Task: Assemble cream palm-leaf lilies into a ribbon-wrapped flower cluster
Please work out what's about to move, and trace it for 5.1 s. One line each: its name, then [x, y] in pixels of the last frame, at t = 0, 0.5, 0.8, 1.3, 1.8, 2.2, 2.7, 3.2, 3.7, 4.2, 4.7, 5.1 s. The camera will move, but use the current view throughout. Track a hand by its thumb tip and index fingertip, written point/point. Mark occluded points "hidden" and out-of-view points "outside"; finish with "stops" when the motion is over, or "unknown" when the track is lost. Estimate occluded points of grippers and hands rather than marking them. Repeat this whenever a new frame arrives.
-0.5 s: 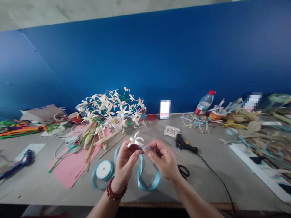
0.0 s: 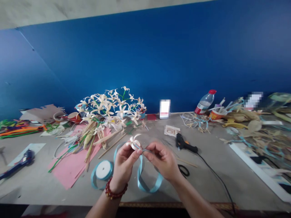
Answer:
light blue satin ribbon: [145, 187] [147, 194] [146, 195] [146, 195] [146, 197] [145, 194] [145, 199] [144, 196] [144, 190] [145, 196] [146, 192] [147, 191]

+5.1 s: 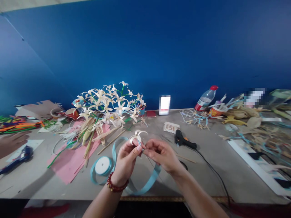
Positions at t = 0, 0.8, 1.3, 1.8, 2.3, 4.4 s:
right hand: [143, 151]/[148, 153] [144, 153]/[148, 155] [144, 154]/[147, 155] [143, 153]/[147, 155] [144, 154]/[148, 156] [159, 172]/[159, 173]

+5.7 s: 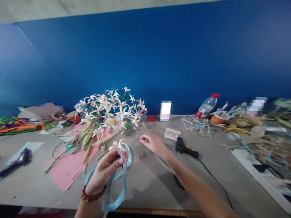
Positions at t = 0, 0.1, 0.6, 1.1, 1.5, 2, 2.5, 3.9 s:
cream palm-leaf lily on a thin stem: [118, 146] [115, 145] [114, 141] [140, 141] [141, 142] [133, 146] [132, 147] [138, 141]
cream palm-leaf lily with green stem: hidden hidden [135, 139] [156, 142] [156, 141] [153, 149] [149, 151] [147, 142]
light blue satin ribbon: [123, 191] [123, 190] [124, 184] [138, 185] [140, 186] [141, 191] [141, 190] [139, 188]
left hand: [123, 158]/[124, 159] [120, 159]/[121, 159] [120, 152]/[121, 153] [143, 153]/[143, 153] [146, 155]/[146, 155] [141, 159]/[142, 159] [141, 161]/[140, 159] [143, 155]/[141, 154]
right hand: [142, 140]/[141, 140] [132, 135]/[132, 133] [133, 140]/[134, 141] [151, 150]/[155, 152] [152, 150]/[155, 153] [150, 156]/[151, 160] [148, 157]/[147, 160] [146, 151]/[149, 155]

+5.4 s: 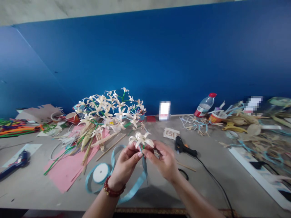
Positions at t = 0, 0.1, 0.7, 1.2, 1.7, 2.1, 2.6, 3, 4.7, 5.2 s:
cream palm-leaf lily on a thin stem: [135, 139] [135, 140] [136, 141] [136, 141] [134, 140] [134, 141] [134, 145] [133, 146] [129, 152] [127, 150]
cream palm-leaf lily with green stem: [144, 141] [143, 142] [144, 142] [142, 143] [140, 143] [140, 143] [141, 149] [140, 150] [132, 158] [131, 155]
light blue satin ribbon: [137, 185] [137, 185] [137, 185] [137, 185] [136, 184] [139, 183] [143, 186] [143, 185] stops
left hand: [142, 153]/[143, 148] [142, 152]/[144, 146] [144, 154]/[142, 151] [143, 153]/[143, 151] [142, 153]/[140, 149] [142, 153]/[144, 147] [142, 158]/[144, 157] [143, 157]/[144, 157] [139, 161]/[139, 158] [139, 155]/[141, 155]
right hand: [144, 150]/[145, 152] [144, 150]/[145, 152] [146, 151]/[148, 155] [146, 152]/[145, 153] [145, 159]/[144, 157] [145, 159]/[146, 162] [145, 163]/[145, 166] [146, 161]/[146, 168] [150, 162]/[146, 164] [149, 163]/[145, 161]

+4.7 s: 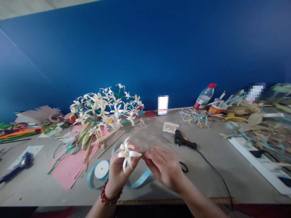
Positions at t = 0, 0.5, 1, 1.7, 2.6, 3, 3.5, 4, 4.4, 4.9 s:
cream palm-leaf lily on a thin stem: [126, 149] [124, 147] [124, 147] [131, 151] [133, 151] [133, 150] [133, 150] stops
cream palm-leaf lily with green stem: [129, 154] [128, 151] [128, 150] [134, 154] [136, 154] [136, 153] stops
light blue satin ribbon: [141, 179] [142, 178] [141, 178] [156, 174] [157, 176] [157, 176] [152, 176] [148, 180] stops
black hot glue gun: [183, 140] [183, 140] [183, 140] [182, 140] [184, 136] [199, 130] [193, 159] [174, 172] stops
left hand: [137, 157]/[137, 153] [137, 151]/[138, 150] [138, 150]/[140, 151] [143, 157]/[144, 156] [145, 158]/[147, 157] stops
right hand: [147, 157]/[143, 160] [146, 158]/[142, 157] [147, 160]/[143, 161] [190, 146]/[184, 138] [188, 141]/[185, 136] [199, 130]/[193, 131] [191, 166]/[185, 166] [174, 182]/[170, 173] [173, 178]/[170, 175] [174, 178]/[170, 175]

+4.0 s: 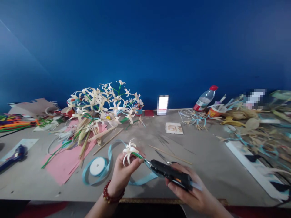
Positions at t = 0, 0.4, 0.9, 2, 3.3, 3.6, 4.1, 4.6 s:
black hot glue gun: [171, 174] [170, 173] [170, 172] [171, 174] [192, 171] [193, 135] [183, 141] [183, 142]
right hand: [170, 183]/[166, 174] [169, 179]/[166, 175] [170, 179]/[166, 176] [174, 179]/[169, 171] [186, 178]/[181, 176] [190, 140]/[189, 146] [186, 145]/[187, 142] [149, 175]/[153, 164]

